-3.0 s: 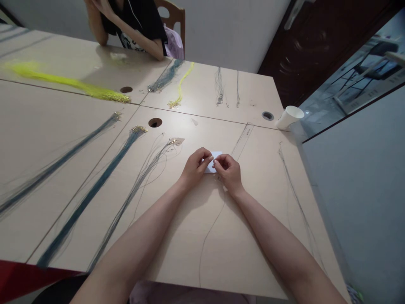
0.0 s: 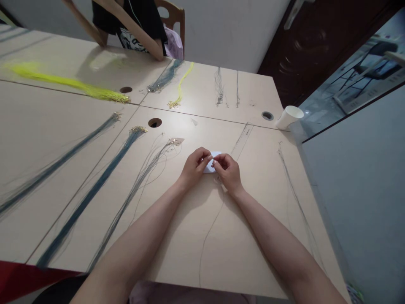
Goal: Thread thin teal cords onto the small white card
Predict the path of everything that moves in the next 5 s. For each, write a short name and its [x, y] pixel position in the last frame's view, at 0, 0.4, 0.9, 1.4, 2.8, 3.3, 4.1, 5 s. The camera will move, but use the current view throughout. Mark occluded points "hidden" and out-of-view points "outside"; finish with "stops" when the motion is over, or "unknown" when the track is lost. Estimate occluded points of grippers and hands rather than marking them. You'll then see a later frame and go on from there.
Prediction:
thin teal cord: [215, 220] [214, 219] [215, 219] [215, 218] [216, 212] stops

